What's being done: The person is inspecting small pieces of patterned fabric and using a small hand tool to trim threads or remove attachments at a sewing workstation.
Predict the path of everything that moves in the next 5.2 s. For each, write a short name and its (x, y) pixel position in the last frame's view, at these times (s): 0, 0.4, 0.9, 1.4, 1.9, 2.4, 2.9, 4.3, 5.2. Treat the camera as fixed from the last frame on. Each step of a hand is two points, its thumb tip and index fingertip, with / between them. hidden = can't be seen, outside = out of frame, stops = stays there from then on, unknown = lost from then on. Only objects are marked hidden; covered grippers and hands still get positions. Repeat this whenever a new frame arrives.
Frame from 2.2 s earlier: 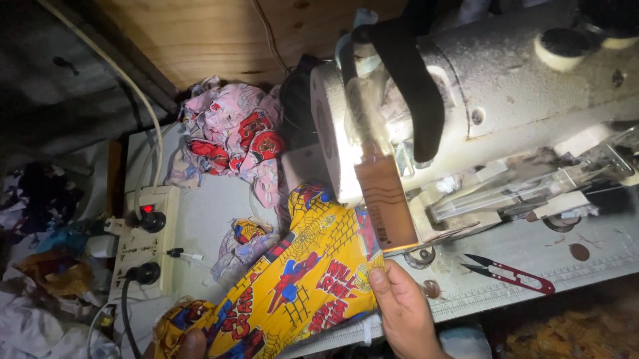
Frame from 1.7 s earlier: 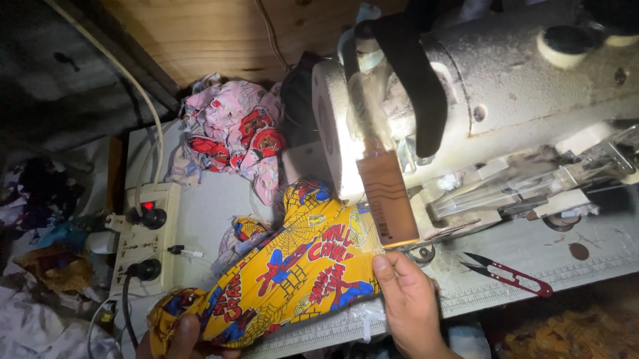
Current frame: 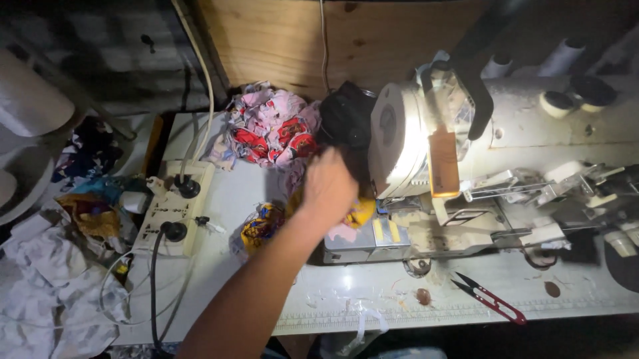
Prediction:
yellow Spider-Man print garment: (290, 216) (297, 240) (305, 235) (302, 236) (306, 248) (299, 248) (297, 248) (301, 254) (302, 255)
red thread snips with black blades: (489, 298) (486, 296) (383, 228) (391, 280) (421, 294) (380, 316) (377, 326) (366, 326) (366, 316)
left hand: (344, 173)/(342, 171) (334, 197)/(336, 199) (345, 238)/(342, 223) (354, 274)/(357, 280) (358, 312)/(371, 307) (344, 305)/(341, 308) (335, 298)/(328, 302) (336, 307)/(323, 312) (337, 311)/(328, 318)

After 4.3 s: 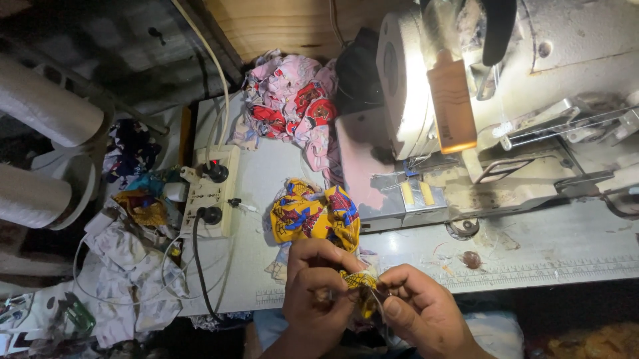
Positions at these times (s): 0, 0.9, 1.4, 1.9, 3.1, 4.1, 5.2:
yellow Spider-Man print garment: (321, 224) (323, 225) (311, 225) (312, 225) (319, 233) (310, 258) (347, 345)
red thread snips with black blades: (391, 296) (391, 285) (437, 278) (428, 285) (443, 273) (548, 233) (548, 233)
left hand: (358, 278)/(342, 285) (359, 282)/(347, 291) (366, 260)/(366, 242) (380, 266)/(378, 246) (386, 293)/(390, 287) (269, 214)/(270, 215) (310, 315)/(298, 308)
right hand: (387, 304)/(377, 294) (393, 287)/(385, 284) (416, 285)/(420, 247) (416, 294)/(412, 279) (416, 278)/(414, 274) outside (418, 343)/(425, 348)

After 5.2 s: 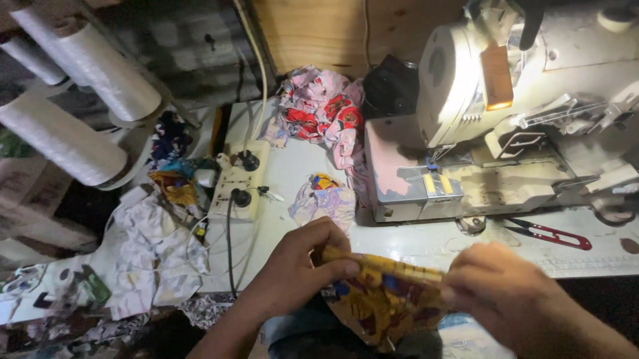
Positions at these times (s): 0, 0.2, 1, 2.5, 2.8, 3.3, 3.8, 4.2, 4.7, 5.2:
yellow Spider-Man print garment: (384, 294) (362, 288) (395, 224) (386, 210) (387, 203) (406, 220) (385, 222) (378, 201) (385, 225) (383, 214)
left hand: (355, 264)/(343, 260) (342, 244)/(333, 240) (407, 163)/(403, 166) (404, 140)/(407, 127) (393, 153)/(374, 119) (368, 261)/(375, 202) (317, 245)/(334, 202) (323, 205)/(338, 171) (336, 243)/(328, 246) (348, 215)/(348, 224)
right hand: (447, 295)/(451, 303) (413, 328)/(419, 323) (446, 250)/(444, 251) (437, 238)/(432, 233) (442, 219)/(434, 218) (458, 262)/(448, 257) (439, 269)/(438, 260) (437, 237)/(444, 230) (433, 242)/(423, 240) (433, 230)/(430, 225)

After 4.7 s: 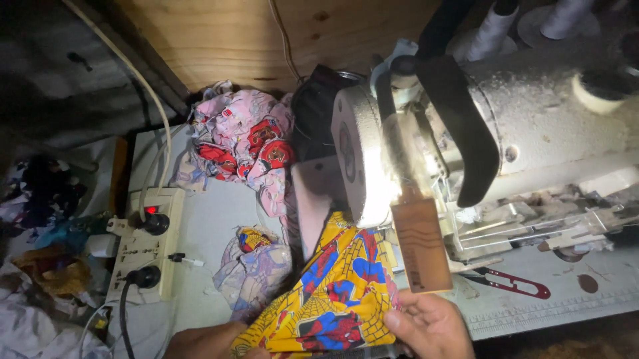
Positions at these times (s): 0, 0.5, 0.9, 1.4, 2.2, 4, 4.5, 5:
yellow Spider-Man print garment: (329, 297) (325, 287) (328, 302) (319, 283) (315, 289) (324, 251) (294, 243) (285, 223)
left hand: (267, 341)/(262, 333) (275, 311)/(281, 311) outside/(238, 330) (247, 334)/(247, 294) (262, 288)/(252, 279) (286, 249)/(284, 242) (363, 221)/(351, 220) (320, 190)/(311, 163)
right hand: (386, 315)/(376, 305) (385, 295)/(382, 286) (400, 343)/(392, 326) (392, 309)/(384, 300) (390, 320)/(388, 307) (515, 308)/(529, 317) unknown

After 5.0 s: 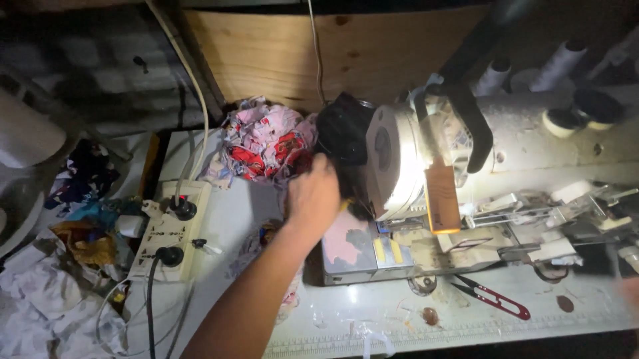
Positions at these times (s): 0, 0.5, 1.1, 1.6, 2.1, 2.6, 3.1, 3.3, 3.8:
yellow Spider-Man print garment: (300, 219) (308, 244) (303, 241) (304, 259) (302, 263) (306, 265) (312, 268) (332, 277) (322, 271)
red thread snips with black blades: (491, 297) (506, 301) (367, 245) (383, 265) (403, 294) (375, 290) (387, 306) (400, 299) (401, 299)
left hand: (334, 194)/(329, 170) (340, 259)/(320, 247) (320, 255)/(319, 264) (325, 295)/(323, 300) (352, 276)/(350, 277) (340, 273)/(340, 275) (337, 277)/(340, 282) (321, 261)/(330, 269) (364, 293)/(364, 287)
right hand: (596, 308)/(578, 294) (509, 295)/(503, 273) (362, 246)/(364, 235) (358, 265)/(356, 275) (382, 301)/(394, 266) (363, 291)/(376, 278) (363, 306)/(379, 285) (379, 287)/(370, 286) (374, 297)/(360, 299)

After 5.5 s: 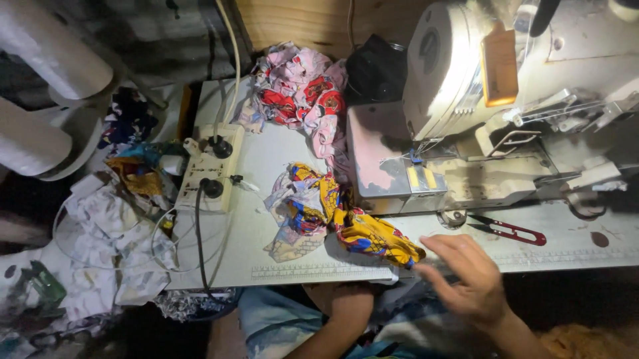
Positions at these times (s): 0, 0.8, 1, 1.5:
pale inside-out printed garment: (298, 214) (306, 213) (291, 185) (301, 242)
left hand: (374, 291)/(371, 275) (304, 198)/(303, 187) (288, 169)/(290, 164) (267, 188)/(249, 187)

